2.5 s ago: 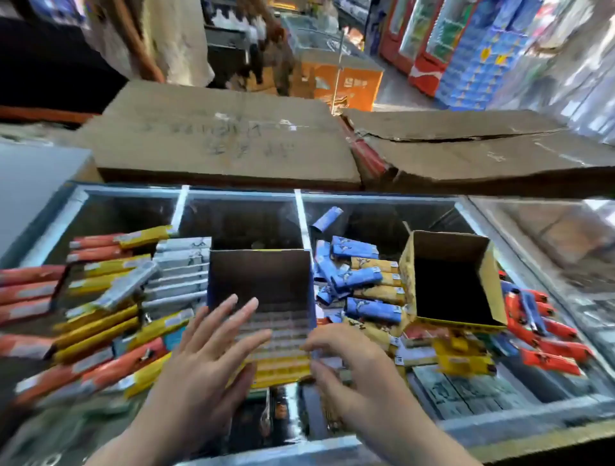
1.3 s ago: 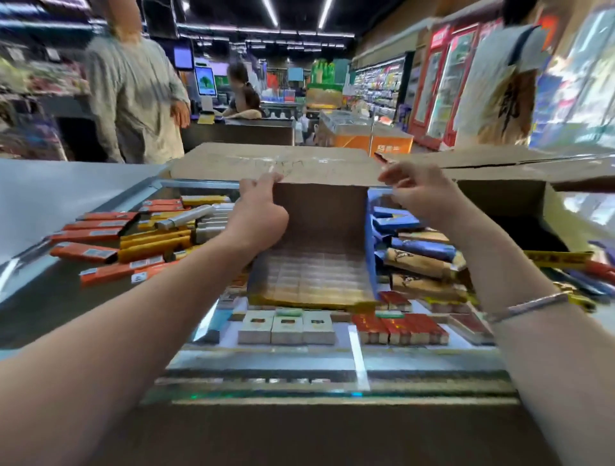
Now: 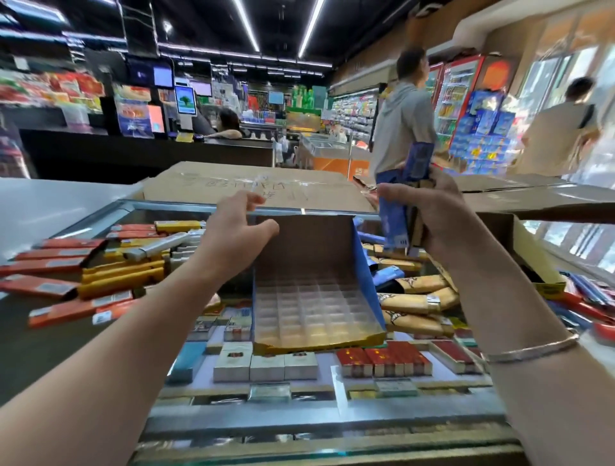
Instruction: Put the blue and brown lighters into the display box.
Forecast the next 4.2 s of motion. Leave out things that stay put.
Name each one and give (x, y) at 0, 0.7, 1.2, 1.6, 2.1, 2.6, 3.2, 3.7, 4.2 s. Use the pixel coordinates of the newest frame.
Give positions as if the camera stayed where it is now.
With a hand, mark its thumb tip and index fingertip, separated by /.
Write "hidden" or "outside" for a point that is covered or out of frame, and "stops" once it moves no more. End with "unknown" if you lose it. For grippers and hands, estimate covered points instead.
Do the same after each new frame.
blue lighter: (393, 213) (315, 205) (269, 221) (277, 231) (264, 241) (266, 240) (264, 242) (265, 247) (268, 253)
blue lighter: (416, 167) (345, 203) (380, 188) (362, 208) (355, 211) (353, 212) (351, 212) (372, 183) (355, 193)
brown lighter: hidden (335, 252) (369, 244) (370, 273) (371, 280) (370, 280) (368, 280) (331, 242) (317, 230)
brown lighter: hidden (354, 260) (384, 258) hidden hidden hidden hidden (364, 251) (361, 262)
left hand: (276, 221)/(266, 195) (314, 220)/(318, 202) (281, 219)/(283, 195) (280, 235)/(281, 216) (270, 222)/(273, 208) (267, 214)/(272, 204) (266, 216)/(272, 211) (331, 238)/(326, 219) (302, 230)/(309, 208)
right hand: (374, 189)/(389, 175) (317, 210)/(311, 216) (350, 199)/(361, 197) (354, 237)/(351, 225) (350, 241)/(346, 224) (348, 241)/(346, 224) (348, 242)/(345, 223) (334, 200)/(349, 189) (326, 216)/(335, 201)

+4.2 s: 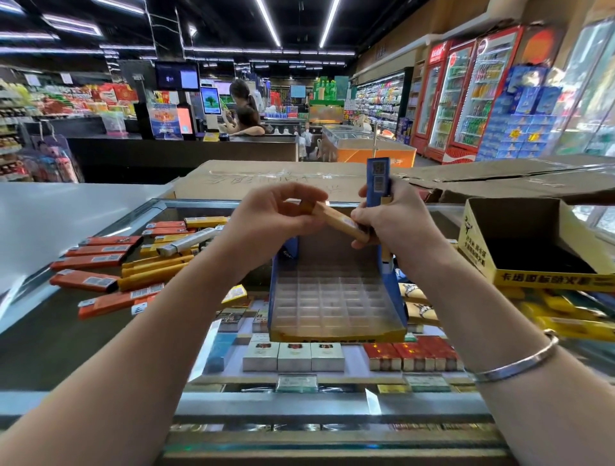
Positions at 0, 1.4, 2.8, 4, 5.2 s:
blue lighter: (379, 183) (393, 185) (341, 199) (295, 245) hidden
brown lighter: (339, 222) (307, 238) hidden (315, 240) hidden
brown lighter: (386, 254) (399, 258) (361, 239) (375, 246) (351, 204)
left hand: (324, 222)/(331, 199) (298, 221)/(315, 208) (336, 206)/(342, 181) (308, 219)/(311, 213) (338, 224)/(356, 185)
right hand: (348, 207)/(357, 191) (374, 202)/(373, 191) (347, 186)/(329, 198) (363, 197)/(353, 198) (360, 172)/(366, 188)

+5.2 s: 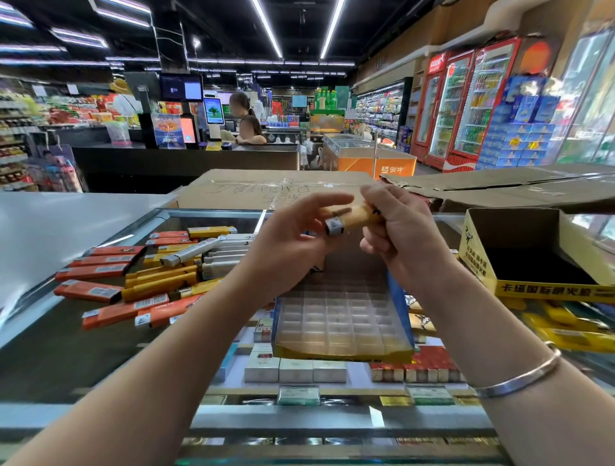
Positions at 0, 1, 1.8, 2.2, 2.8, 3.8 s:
brown lighter: (353, 219) (316, 253) (316, 258) stops
left hand: (340, 235)/(357, 198) (315, 233)/(329, 208) (309, 242)/(326, 224) (303, 238)/(320, 217) (286, 233)/(305, 214) (291, 235)/(309, 216)
right hand: (361, 184)/(367, 200) (362, 224)/(353, 213) (374, 221)/(356, 215) (397, 260)/(387, 235) (376, 259)/(381, 246) (411, 293)/(394, 279)

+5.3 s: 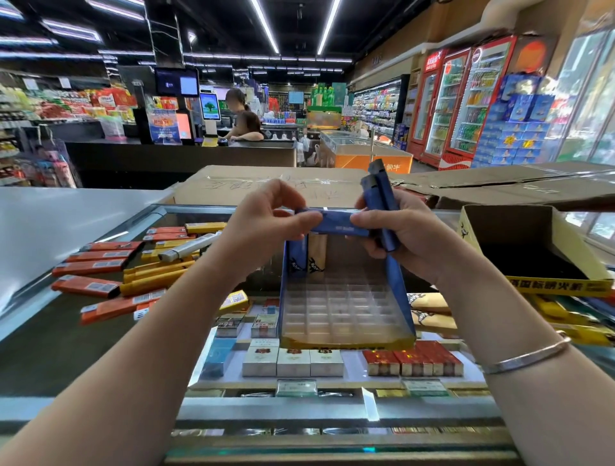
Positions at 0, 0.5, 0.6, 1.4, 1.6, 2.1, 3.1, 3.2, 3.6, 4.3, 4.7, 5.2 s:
blue lighter: (332, 223) (318, 226) (305, 212) (297, 255) (296, 254) (296, 260) hidden hidden hidden hidden hidden hidden
blue lighter: (376, 205) (370, 209) (379, 203) (373, 206) (369, 206) (345, 240) (302, 255) (300, 257) (296, 257) (295, 264) stops
blue lighter: (385, 192) (378, 194) (389, 189) (382, 195) (378, 195) (349, 213) (384, 195) (379, 198) (371, 204) (363, 210) (346, 239) (329, 243)
left hand: (323, 216)/(309, 205) (334, 235)/(340, 210) (320, 220)/(333, 186) (312, 235)/(314, 231) (310, 232)/(314, 224) (334, 223)/(337, 204) (321, 231)/(320, 223) (320, 236)/(319, 225) (312, 233)/(308, 226) (315, 230)/(303, 235) (335, 233)/(351, 194) (331, 220)/(316, 211)
right hand: (348, 222)/(357, 211) (339, 220)/(351, 210) (348, 210)/(362, 201) (347, 213)/(358, 209) (344, 215)/(348, 207) (337, 236)/(317, 227) (357, 197)/(355, 201) (352, 201)/(349, 206) (345, 206)/(344, 211) (337, 217)/(335, 222) (323, 237)/(317, 265) (333, 230)/(314, 242)

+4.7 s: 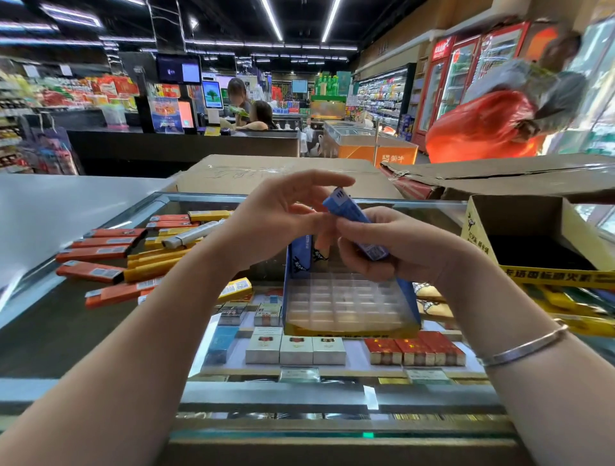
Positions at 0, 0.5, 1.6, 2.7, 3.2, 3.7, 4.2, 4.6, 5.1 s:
blue lighter: (355, 223) (337, 229) (296, 255) stops
brown lighter: hidden hidden hidden hidden (453, 280) (405, 248) (350, 212) (341, 236) (333, 202)
brown lighter: hidden hidden hidden hidden hidden hidden (374, 209) (362, 228) (391, 217)
brown lighter: hidden hidden hidden hidden hidden hidden (383, 236) (374, 254) (394, 248)
left hand: (342, 219)/(358, 179) (337, 205)/(322, 197) (318, 237)/(314, 226) (327, 248)/(333, 210) (327, 245)/(333, 208) (316, 197)/(325, 202) (313, 195)/(327, 200) (341, 225)/(348, 206) (332, 218)/(334, 182)
right hand: (329, 224)/(322, 252) (339, 217)/(319, 229) (357, 213)/(354, 198) (424, 320)/(409, 284) (466, 270)/(439, 261) (434, 296)/(423, 282) (339, 213)/(339, 196) (329, 244)/(325, 223) (352, 220)/(356, 207)

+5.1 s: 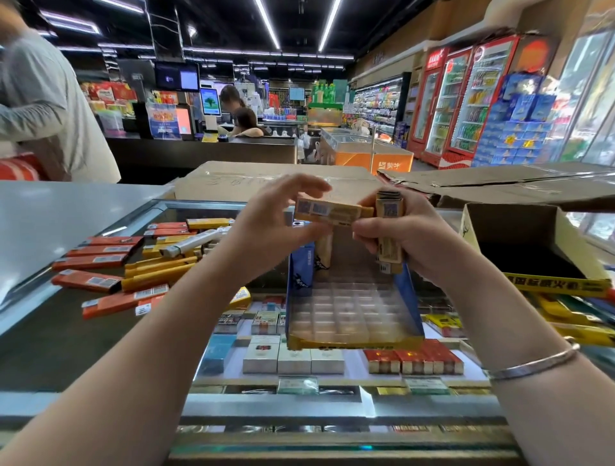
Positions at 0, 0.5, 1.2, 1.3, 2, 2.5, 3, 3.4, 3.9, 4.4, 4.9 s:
brown lighter: (332, 212) (341, 204) (329, 247) (330, 243) (325, 254) (324, 258) (323, 263) (322, 266) hidden hidden hidden
brown lighter: (389, 227) (393, 224) (373, 227) (379, 222) (394, 222) (387, 222) (354, 202) (334, 229) (327, 253) (326, 257) (326, 262)
brown lighter: (392, 258) (381, 244) (382, 260) (385, 254) (399, 239) (402, 246) (388, 247) (396, 239) (392, 241) (386, 244) (372, 225)
left hand: (331, 228)/(333, 192) (341, 212)/(345, 204) (336, 238)/(340, 215) (335, 238)/(337, 215) (336, 226)/(326, 224) (357, 256)/(371, 220) (358, 209)/(355, 191) (337, 215)/(343, 183) (334, 232)/(339, 218) (336, 237)/(338, 230) (349, 243)/(357, 202)
right hand: (351, 230)/(355, 217) (358, 217)/(358, 203) (338, 235)/(341, 217) (344, 227)/(349, 213) (383, 180)/(376, 198) (382, 182)/(384, 189) (371, 179)/(356, 214) (369, 202)/(370, 198) (367, 201)/(365, 200) (360, 203)/(363, 203) (377, 202)/(379, 192)

